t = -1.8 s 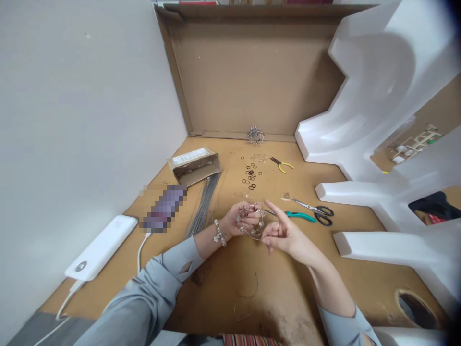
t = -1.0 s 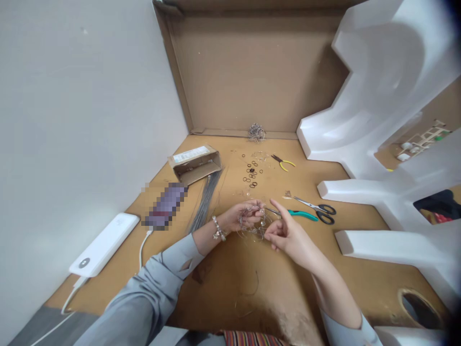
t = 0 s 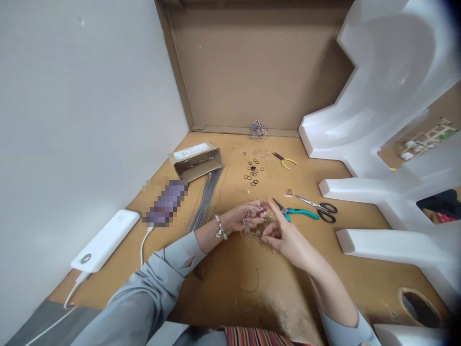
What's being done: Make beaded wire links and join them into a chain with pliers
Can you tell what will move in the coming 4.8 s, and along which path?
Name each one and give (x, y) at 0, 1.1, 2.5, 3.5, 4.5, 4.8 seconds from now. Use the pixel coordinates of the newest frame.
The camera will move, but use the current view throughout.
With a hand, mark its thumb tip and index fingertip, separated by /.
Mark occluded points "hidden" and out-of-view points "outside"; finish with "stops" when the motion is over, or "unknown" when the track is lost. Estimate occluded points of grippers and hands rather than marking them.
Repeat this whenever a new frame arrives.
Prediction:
beaded wire chain: (255, 221) (234, 185) stops
long thin wire: hidden (262, 200) (267, 209) (270, 216) hidden hidden
short thin wire: hidden hidden (275, 219) hidden (274, 205) (275, 204)
left hand: (263, 212)/(268, 210) (258, 194)/(258, 194) (261, 203)/(263, 208) (269, 218)/(268, 222) (252, 196)/(250, 196) (252, 195)/(250, 196)
right hand: (264, 239)/(268, 202) (268, 232)/(272, 200) (276, 225)/(273, 228) (278, 217)/(276, 217) (268, 228)/(265, 229) (266, 229)/(266, 230)

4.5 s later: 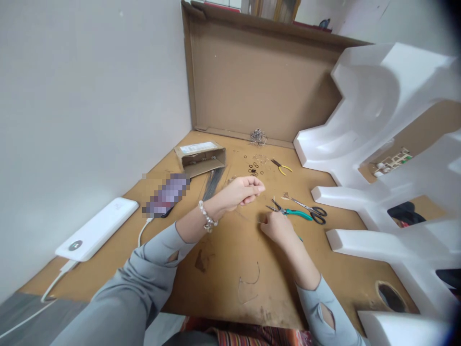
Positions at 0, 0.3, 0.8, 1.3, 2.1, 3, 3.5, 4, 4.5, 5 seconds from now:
long thin wire: hidden hidden hidden (272, 205) (273, 207) (275, 206) (275, 205) (278, 199) (278, 189) (279, 188)
short thin wire: (274, 204) (275, 204) (276, 211) (287, 221) (284, 225) (288, 222) (288, 222) (278, 216) (271, 212) (270, 215)
left hand: (265, 189)/(261, 190) (265, 188)/(261, 190) (266, 192)/(262, 194) (274, 204)/(270, 208) (274, 206)/(271, 209) (275, 206)/(272, 210) (275, 205)/(271, 207) (270, 202)/(267, 204) (265, 193)/(261, 195) (265, 195)/(263, 197)
right hand: (268, 225)/(265, 226) (267, 225)/(265, 227) (271, 222)/(269, 222) (286, 202)/(285, 200) (283, 203)/(283, 203) (288, 200)/(288, 201) (288, 200)/(289, 201) (294, 197)/(293, 199) (276, 203)/(277, 208) (291, 233)/(296, 210)

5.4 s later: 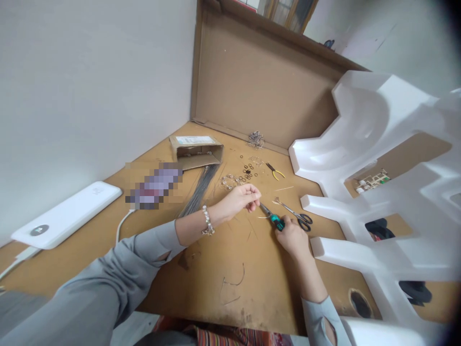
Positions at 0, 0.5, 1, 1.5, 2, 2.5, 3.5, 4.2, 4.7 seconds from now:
teal-handled pliers: (276, 221) (269, 219) (263, 217) (263, 217) (262, 213) (265, 212) (261, 214) (279, 214) (268, 250)
long thin wire: (274, 191) (270, 187) (269, 188) (261, 197) (260, 201) (260, 200) (259, 201) hidden hidden
left hand: (261, 196)/(258, 197) (258, 192)/(256, 194) (257, 194)/(256, 196) (256, 198)/(256, 202) (259, 203)/(259, 206) (260, 202)/(259, 205) (259, 203)/(258, 207) (255, 205)/(253, 207) (254, 197)/(252, 200)
right hand: (280, 229)/(281, 221) (269, 235)/(266, 224) (263, 232)/(261, 223) (264, 231)/(264, 228) (264, 228)/(264, 225) (266, 227)/(266, 225) (259, 223)/(260, 228) (273, 224)/(271, 225) (275, 269)/(269, 269)

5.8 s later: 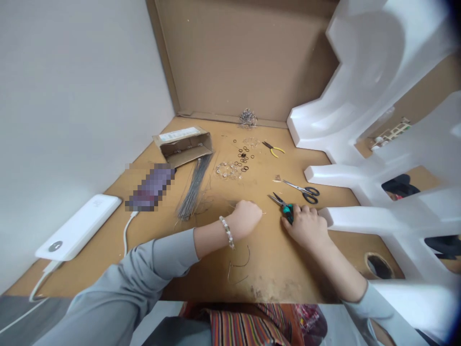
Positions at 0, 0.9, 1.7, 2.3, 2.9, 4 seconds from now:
teal-handled pliers: (287, 210) (298, 211) stops
long thin wire: hidden (259, 196) (261, 199) (257, 193) (252, 186) (261, 195)
short thin wire: (264, 213) hidden hidden (255, 196) (263, 189) (265, 207)
left hand: (254, 219)/(253, 221) (258, 198)/(259, 197) (259, 200)/(261, 201) (250, 184)/(253, 185) (249, 179)/(250, 176) (257, 187)/(260, 199)
right hand: (283, 217)/(294, 211) (258, 201)/(257, 202) (256, 204)/(255, 211) (254, 201)/(255, 212) (268, 193)/(262, 194) (272, 194)/(267, 193)

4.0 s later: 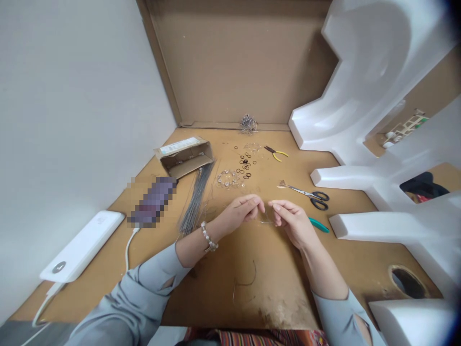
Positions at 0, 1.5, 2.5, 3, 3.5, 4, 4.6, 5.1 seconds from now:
teal-handled pliers: (315, 223) (292, 222) (301, 218) (300, 215) stops
long thin wire: (264, 206) (261, 203) (250, 189) (250, 191) (250, 193) stops
left hand: (259, 198)/(262, 211) (259, 196)/(254, 197) (250, 185)/(248, 188) (253, 188)/(249, 191) (254, 190)/(251, 192) (253, 192)/(251, 194) stops
right hand: (275, 205)/(270, 203) (292, 235)/(294, 213) (304, 237)/(306, 233) unknown

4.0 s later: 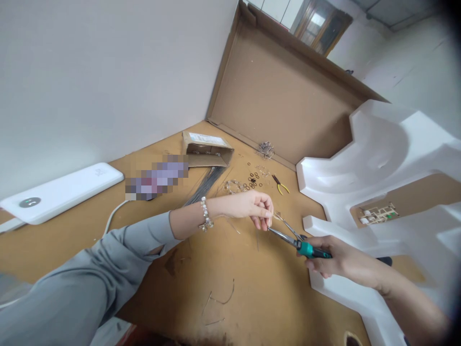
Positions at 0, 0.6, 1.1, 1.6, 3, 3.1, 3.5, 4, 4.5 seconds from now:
teal-handled pliers: (305, 249) (305, 251) (304, 251) (309, 254) (310, 232) (312, 238) (314, 257) (315, 243) (313, 245)
long thin wire: (272, 217) (272, 218) (273, 218) (286, 212) (275, 217) (273, 215) (276, 217) (272, 217) (269, 226)
left hand: (277, 216)/(270, 216) (279, 217)/(270, 218) (275, 219)/(271, 219) (273, 220)/(273, 223) (274, 217)/(272, 219) (273, 214)/(271, 217) (276, 217)/(270, 226) (274, 217)/(251, 236) (271, 222)/(247, 241)
right hand: (306, 264)/(303, 263) (307, 267)/(305, 265) (306, 265)/(310, 270) (316, 270)/(310, 272) (299, 238)/(301, 234) (302, 247)/(304, 246) (310, 270)/(312, 274) (320, 254)/(312, 243) (316, 254)/(309, 247)

